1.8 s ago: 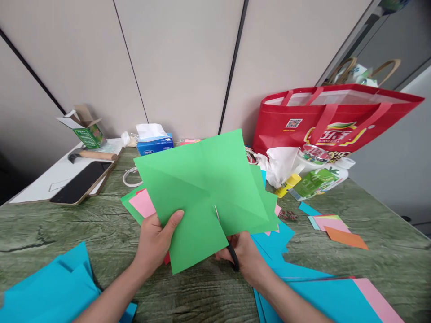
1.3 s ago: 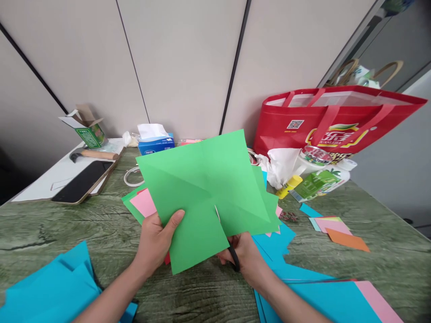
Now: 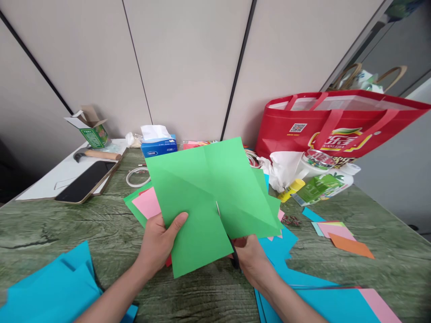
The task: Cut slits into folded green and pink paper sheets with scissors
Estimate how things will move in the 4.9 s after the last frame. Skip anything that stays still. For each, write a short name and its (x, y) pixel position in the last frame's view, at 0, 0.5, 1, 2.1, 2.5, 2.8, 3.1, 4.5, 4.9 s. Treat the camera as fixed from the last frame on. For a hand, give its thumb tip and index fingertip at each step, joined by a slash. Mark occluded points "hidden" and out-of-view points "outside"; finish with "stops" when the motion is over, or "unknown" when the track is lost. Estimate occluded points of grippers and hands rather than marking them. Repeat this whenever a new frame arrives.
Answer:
creased green paper sheet: (211, 194) (211, 194) (211, 194) (211, 194) (211, 194) (211, 193) (210, 196) (182, 213) (203, 237)
black-handled scissors: (231, 244) (232, 241) (231, 241) (231, 239) (231, 239) (230, 238) (231, 238) hidden (244, 221)
left hand: (185, 215)/(186, 212) (186, 215)/(186, 211) (185, 214)/(186, 210) (186, 215)/(186, 210) (185, 215)/(185, 209) (185, 214)/(185, 209) (186, 214)/(186, 208) (166, 201)/(169, 193) (181, 224)/(187, 212)
right hand: (216, 243)/(217, 217) (216, 241)/(211, 223) (216, 242)/(210, 229) (218, 244)/(212, 228) (218, 244)/(211, 230) (217, 244)/(213, 227) (216, 245)/(216, 231) unknown

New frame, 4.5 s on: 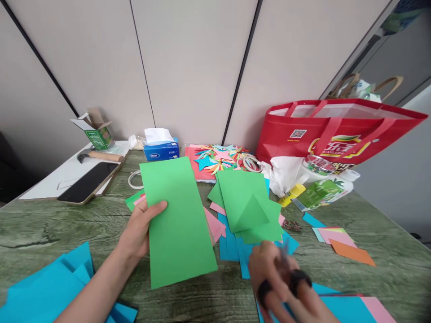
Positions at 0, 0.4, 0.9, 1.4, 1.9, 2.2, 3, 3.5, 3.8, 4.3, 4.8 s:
creased green paper sheet: (185, 215) (205, 239) (208, 233) (205, 219) (205, 209) (210, 208) (213, 209) (213, 208) (212, 208) (215, 212) (215, 213)
black-handled scissors: hidden (246, 224) (262, 216) (255, 228) (226, 253) (227, 251) (223, 229) stops
left hand: (169, 203)/(172, 195) (184, 226)/(190, 214) (186, 215)/(188, 219) (182, 208)/(182, 205) (178, 204)/(176, 201) (184, 209)/(182, 207) (185, 214)/(183, 212) (185, 214)/(184, 211) (186, 215)/(184, 211) (189, 217)/(188, 219) (190, 219)/(188, 221)

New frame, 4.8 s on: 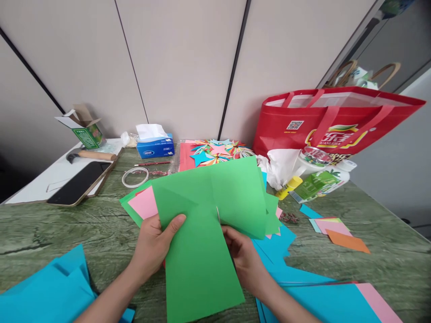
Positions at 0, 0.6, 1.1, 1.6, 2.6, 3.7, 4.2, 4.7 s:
creased green paper sheet: (211, 210) (211, 210) (210, 209) (211, 213) (210, 215) (184, 206) (195, 217) (190, 223)
black-handled scissors: (221, 225) (221, 225) (220, 225) (231, 250) (227, 238) (230, 264) (246, 222) (259, 210)
left hand: (184, 218)/(183, 219) (184, 217)/(184, 218) (184, 217)/(182, 221) (187, 220)/(186, 223) (189, 221)/(189, 223) (160, 201)/(162, 200) unknown
right hand: (209, 259)/(207, 238) (207, 258)/(209, 241) (208, 260)/(210, 241) (208, 256)/(211, 233) (211, 253)/(212, 239) (211, 268)/(208, 247) (230, 224)/(231, 217) (245, 210)/(247, 205)

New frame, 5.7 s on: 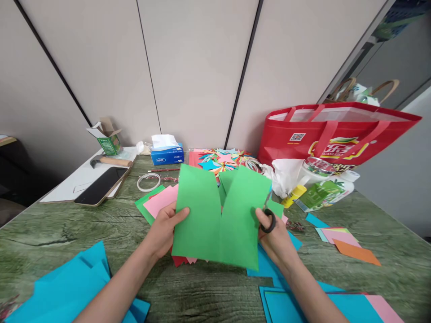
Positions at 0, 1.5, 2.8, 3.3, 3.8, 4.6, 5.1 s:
creased green paper sheet: (220, 222) (193, 174) hidden (212, 188) (212, 189) stops
black-handled scissors: (267, 214) (245, 231) (233, 246) stops
left hand: (192, 211)/(197, 204) (192, 209)/(190, 215) unknown
right hand: (256, 211)/(252, 208) (238, 233)/(236, 220) (228, 261)/(224, 246) (226, 259)/(224, 246) (224, 254)/(227, 247) (221, 255)/(225, 248) (223, 256)/(222, 244)

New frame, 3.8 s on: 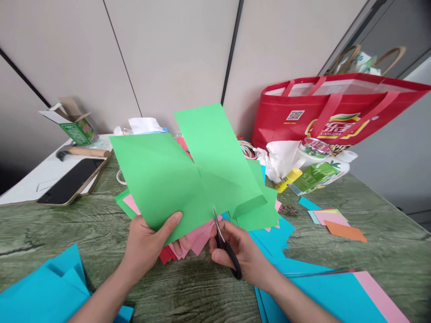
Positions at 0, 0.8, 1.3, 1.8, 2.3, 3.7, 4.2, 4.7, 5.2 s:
creased green paper sheet: (198, 179) (198, 180) (198, 183) (200, 184) (200, 185) (203, 188) (204, 188) (203, 190) (207, 193)
left hand: (181, 218)/(183, 242) (182, 217)/(182, 245) (185, 220)/(185, 248) (185, 219)/(183, 247) (187, 220)/(184, 248) (191, 226)/(185, 251) (194, 225)/(184, 254) (193, 226)/(189, 248) (197, 228)/(189, 255)
right hand: (212, 255)/(215, 244) (208, 255)/(214, 244) (210, 258)/(211, 240) (213, 257)/(214, 243) (213, 257)/(213, 242) (214, 253)/(210, 233) (212, 250)/(215, 239) (211, 246)/(217, 241) (213, 251)/(209, 233)

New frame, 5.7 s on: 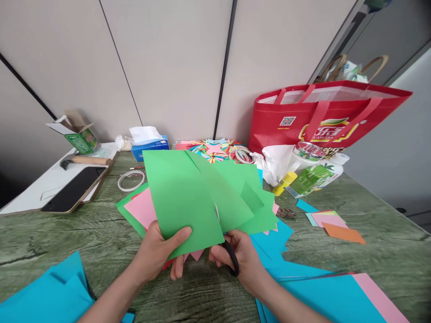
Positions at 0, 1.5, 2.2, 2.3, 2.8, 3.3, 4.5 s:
creased green paper sheet: (205, 196) (206, 209) (207, 205) (205, 202) (199, 199) (202, 200) (206, 201)
black-handled scissors: (226, 243) (260, 209) (253, 206) (260, 202) (221, 246) (216, 243) (223, 241)
left hand: (195, 233)/(189, 257) (183, 220)/(183, 216) (184, 221)/(184, 218) (182, 220)/(183, 215) (180, 214)/(181, 210) (185, 218)/(186, 214) (191, 222)/(191, 220)
right hand: (209, 251)/(211, 242) (261, 201)/(232, 201) (236, 212)/(243, 204) (245, 204)/(253, 193) (213, 254)/(208, 255) (205, 251)/(202, 252) (208, 248)/(205, 239)

